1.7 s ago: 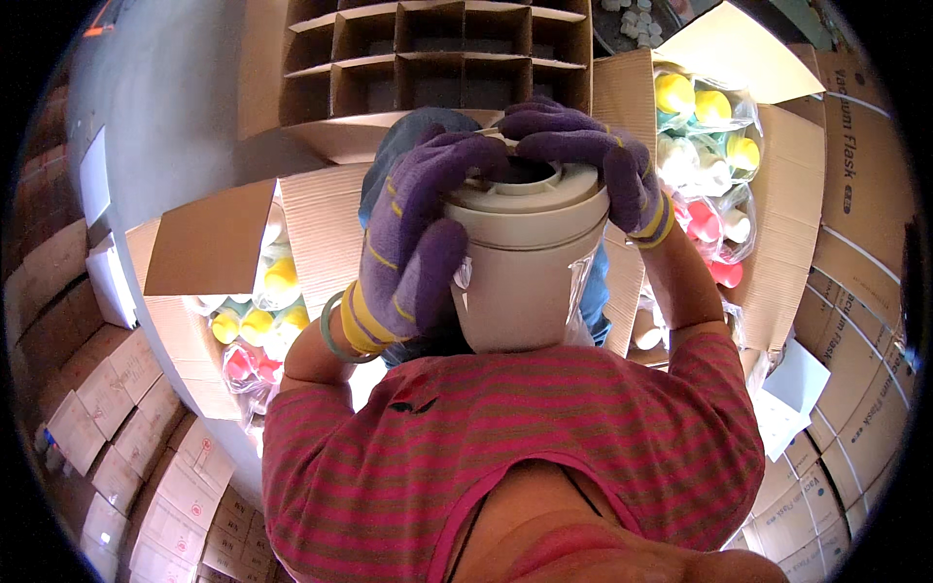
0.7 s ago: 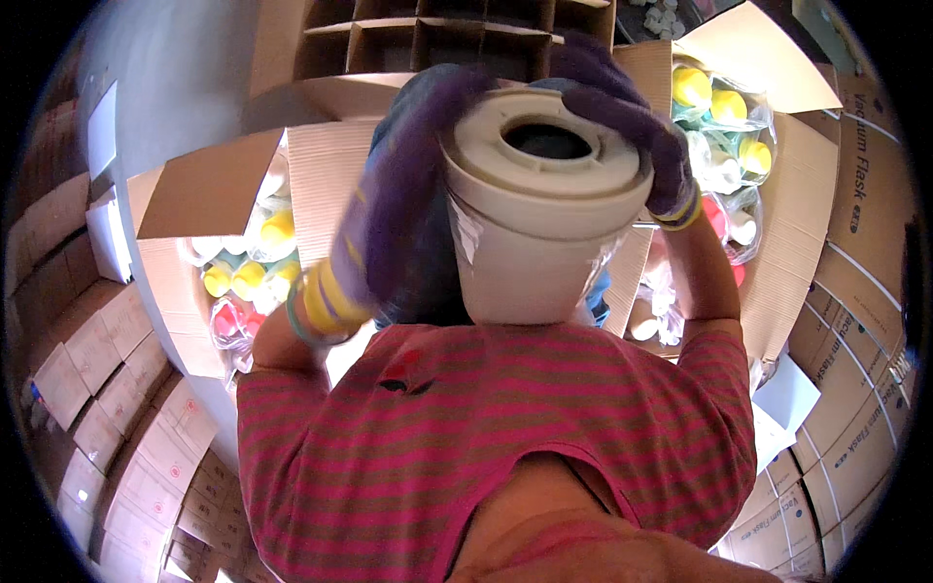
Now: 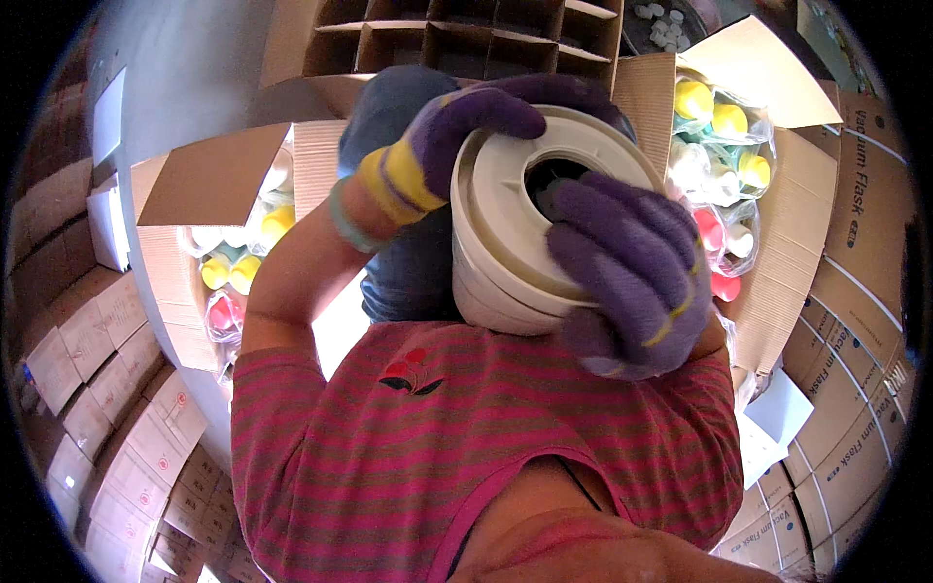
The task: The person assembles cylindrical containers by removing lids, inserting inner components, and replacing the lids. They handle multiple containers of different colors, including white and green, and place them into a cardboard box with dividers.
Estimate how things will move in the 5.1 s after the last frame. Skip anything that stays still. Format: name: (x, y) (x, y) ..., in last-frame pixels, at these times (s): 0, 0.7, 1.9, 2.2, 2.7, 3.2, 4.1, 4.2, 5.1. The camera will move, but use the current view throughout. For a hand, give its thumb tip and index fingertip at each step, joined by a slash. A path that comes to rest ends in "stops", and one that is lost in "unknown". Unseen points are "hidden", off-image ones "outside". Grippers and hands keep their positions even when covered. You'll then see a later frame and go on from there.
cream plastic flask shell: (510, 291) (520, 247) (509, 263) (556, 270) (545, 276) (543, 276) (533, 304) (533, 304) (524, 312)
cream lid with black center: (557, 197) (534, 153) (550, 176) (573, 164) (555, 176) (563, 176) (567, 199) (558, 225) (542, 212)
left hand: (520, 180)/(544, 122) (525, 93)/(562, 78) (527, 131)/(578, 99) (495, 153)/(536, 106) (472, 148)/(510, 98) (491, 127)/(538, 118) (454, 75)/(512, 59) (448, 49)/(508, 44) (496, 163)/(537, 117)
right hand: (578, 288)/(580, 215) (592, 304)/(537, 173) (531, 316)/(485, 187) (629, 271)/(576, 186) (667, 239)/(566, 164) (655, 286)/(579, 195) (648, 324)/(575, 153) (553, 374)/(504, 146) (629, 332)/(564, 237)

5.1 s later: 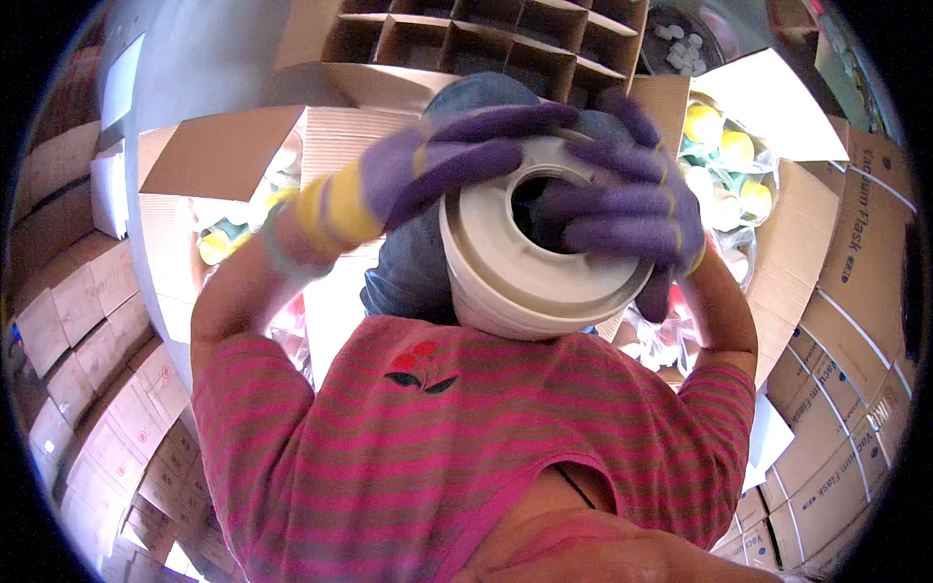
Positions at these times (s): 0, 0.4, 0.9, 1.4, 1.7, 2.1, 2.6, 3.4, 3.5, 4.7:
cream plastic flask shell: (522, 309) (506, 307) (520, 321) (531, 258) (499, 216) (499, 216) (499, 216) (499, 216) (499, 216) (545, 290)
cream lid with black center: (548, 216) (537, 207) (543, 209) (588, 205) (574, 51) outside (453, 21) (440, 8) stops
silvered glass flask liner: hidden hidden hidden hidden hidden outside outside outside outside (601, 315)
left hand: (507, 165)/(550, 125) (468, 117)/(523, 90) (467, 342)/(516, 230) (480, 369)/(538, 260) (527, 61)/outside outside (429, 17)/(425, 17) outside outside (551, 339)/(628, 158)
right hand: (620, 337)/(565, 241) (608, 247)/(575, 176) (676, 183)/(679, 128) (721, 207)/(655, 89) (688, 9)/outside outside outside outside outside (639, 311)/(610, 219)

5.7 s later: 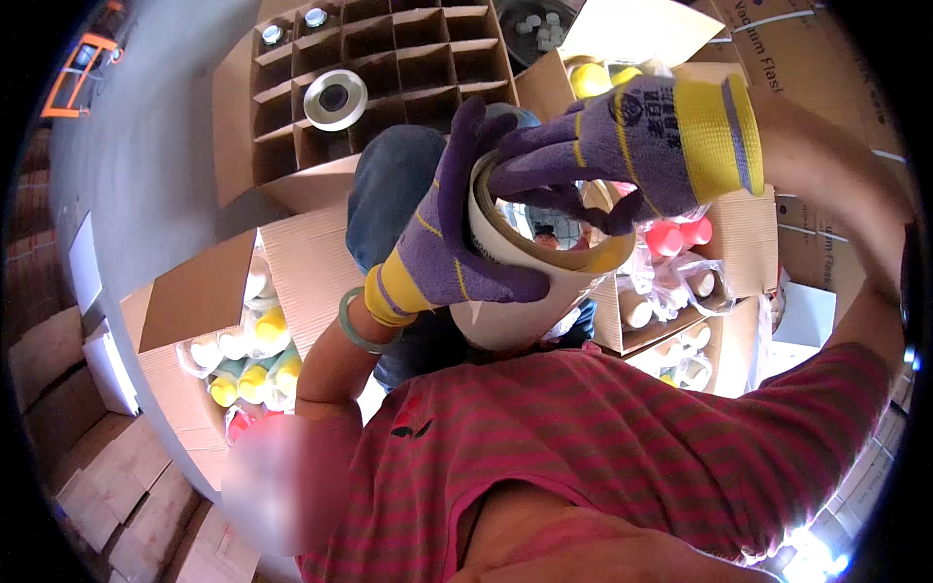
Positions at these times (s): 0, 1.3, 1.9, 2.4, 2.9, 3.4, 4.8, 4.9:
cream plastic flask shell: (528, 270) (538, 285) (548, 291) (540, 285) (525, 260) stops
cream lid with black center: (335, 99) (335, 99) (335, 99) (335, 99) (339, 105) (361, 55) (552, 77) (551, 87)
silvered glass flask liner: (551, 211) (559, 245) (564, 262) (550, 259) (534, 235) (536, 213) stops
left hand: (532, 302)/(482, 102) (542, 322)/(514, 133) (553, 331)/(541, 156) (549, 297)/(545, 154) (352, 101)/(342, 78) (344, 72)/(348, 40) (443, 63)/(508, 42) outside
right hand: (598, 220)/(496, 177) (596, 249)/(555, 200) (593, 287)/(579, 240) (580, 275)/(560, 229) (570, 259)/(551, 210) (445, 5)/outside (673, 43)/(618, 1) (648, 69)/(620, 31)

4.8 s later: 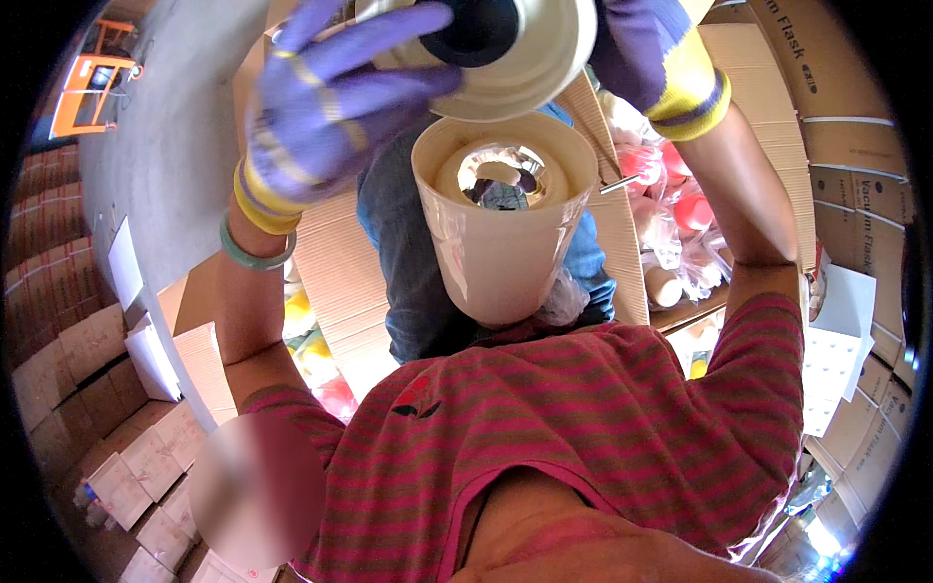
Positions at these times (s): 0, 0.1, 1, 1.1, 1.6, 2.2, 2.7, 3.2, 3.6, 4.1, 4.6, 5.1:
cream plastic flask shell: (504, 233) (504, 233) (511, 251) (512, 250) (484, 247) (489, 240) (488, 231) (482, 246) (472, 248) (468, 237) (466, 247) (491, 253)
cream lid with black center: (481, 36) (476, 48) (513, 138) (523, 132) (469, 116) (467, 112) (449, 100) (442, 109) (437, 116) (438, 99) (435, 117) (497, 137)
left hand: (383, 48)/(432, 14) (209, 33)/outside (455, 132)/(488, 102) (457, 129)/(488, 100) (417, 118)/(448, 70) (403, 152)/(433, 108) (402, 108)/(424, 59) (374, 120)/(392, 76) (384, 121)/(383, 74) (400, 127)/(391, 64) (394, 108)/(419, 63) (390, 191)/(433, 153)
right hand: outside (576, 3)/outside (613, 132)/(527, 112) (600, 123)/(521, 109) (548, 141)/(493, 108) (540, 130)/(487, 123) (524, 61)/(484, 75) (508, 89)/(477, 89) (509, 120)/(470, 116) (515, 105)/(467, 108) (505, 107)/(448, 94) (611, 194)/(611, 175)

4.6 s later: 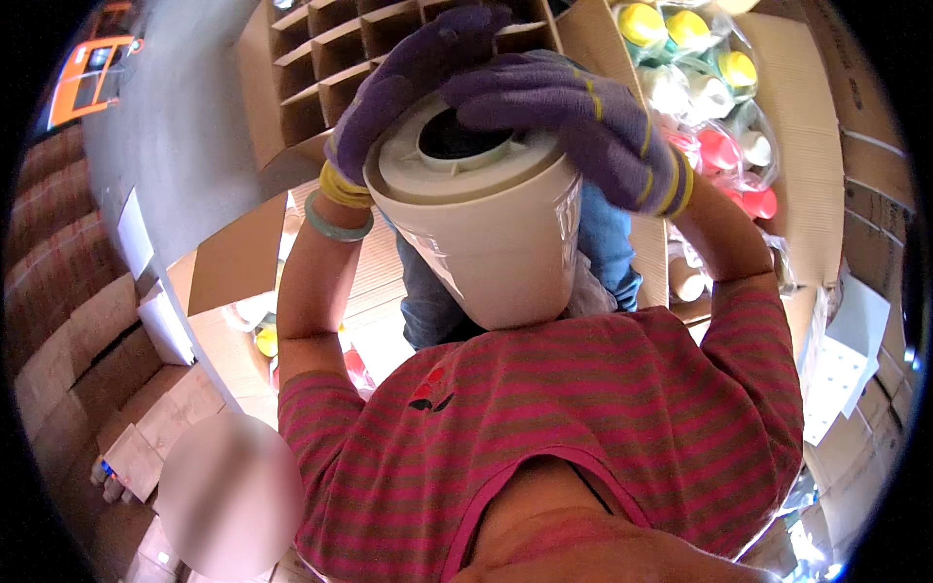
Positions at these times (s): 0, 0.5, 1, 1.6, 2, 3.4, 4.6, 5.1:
cream plastic flask shell: (493, 248) (520, 259) (548, 315) (547, 328) (558, 319) (529, 305) (555, 327) (556, 303)
cream lid with black center: (466, 143) (520, 153) (581, 234) (585, 257) (594, 243) (554, 248) (595, 265) (601, 233)
metal hand tool: hidden (644, 169) (661, 277) (637, 312) (631, 285) (629, 272) (652, 305) (642, 262)
left hand: (413, 93)/(444, 37) (408, 223)/(461, 158) (511, 299)/(535, 256) (508, 344)/(528, 277) (529, 354)/(557, 259) (542, 296)/(529, 251) (530, 382)/(575, 303) (561, 337)/(582, 262)
right hand: (553, 110)/(481, 87) (647, 180)/(648, 159) (706, 286)/(641, 189) (670, 292)/(619, 294) (627, 262)/(635, 210) (611, 216)/(639, 198) (615, 235)/(626, 189) (610, 213)/(614, 170)

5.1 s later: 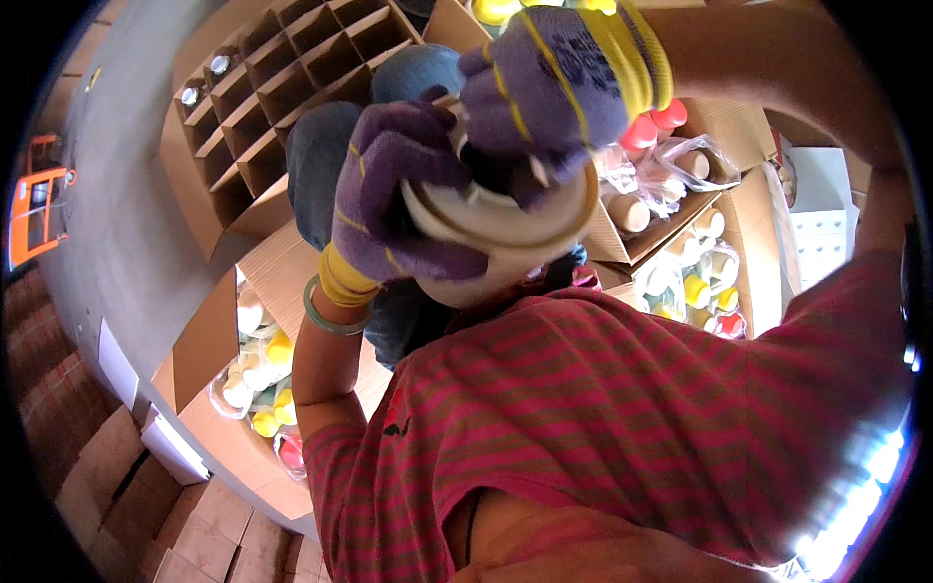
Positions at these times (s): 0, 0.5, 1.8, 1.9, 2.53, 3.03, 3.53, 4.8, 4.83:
cream plastic flask shell: (488, 259) (495, 209) (407, 197) (407, 188) (415, 178) (418, 154) (332, 83) (205, 196) (204, 195)
cream lid with black center: (499, 175) (526, 111) (326, 159) (349, 142) (382, 93) hidden hidden hidden hidden
metal hand tool: (536, 171) (532, 94) (536, 113) (536, 113) (536, 113) (536, 113) hidden hidden hidden
translucent plastic bag: hidden hidden (459, 17) outside (339, 58) (403, 143) (308, 105) (207, 234) (206, 233)
left hand: (484, 263)/(460, 173) (554, 134)/(522, 103) (301, 157)/(299, 156) (301, 134)/(304, 129) (276, 112)/(253, 71) (430, 297)/(429, 282) (392, 199)/(330, 181) (252, 328)/(236, 321) (255, 330)/(242, 325)
right hand: (485, 141)/(477, 107) (514, 81)/(526, 69) outside outside (459, 53)/(447, 33) (500, 220)/(478, 212) (432, 104)/(422, 94) (230, 216)/(223, 200) (228, 217)/(222, 202)

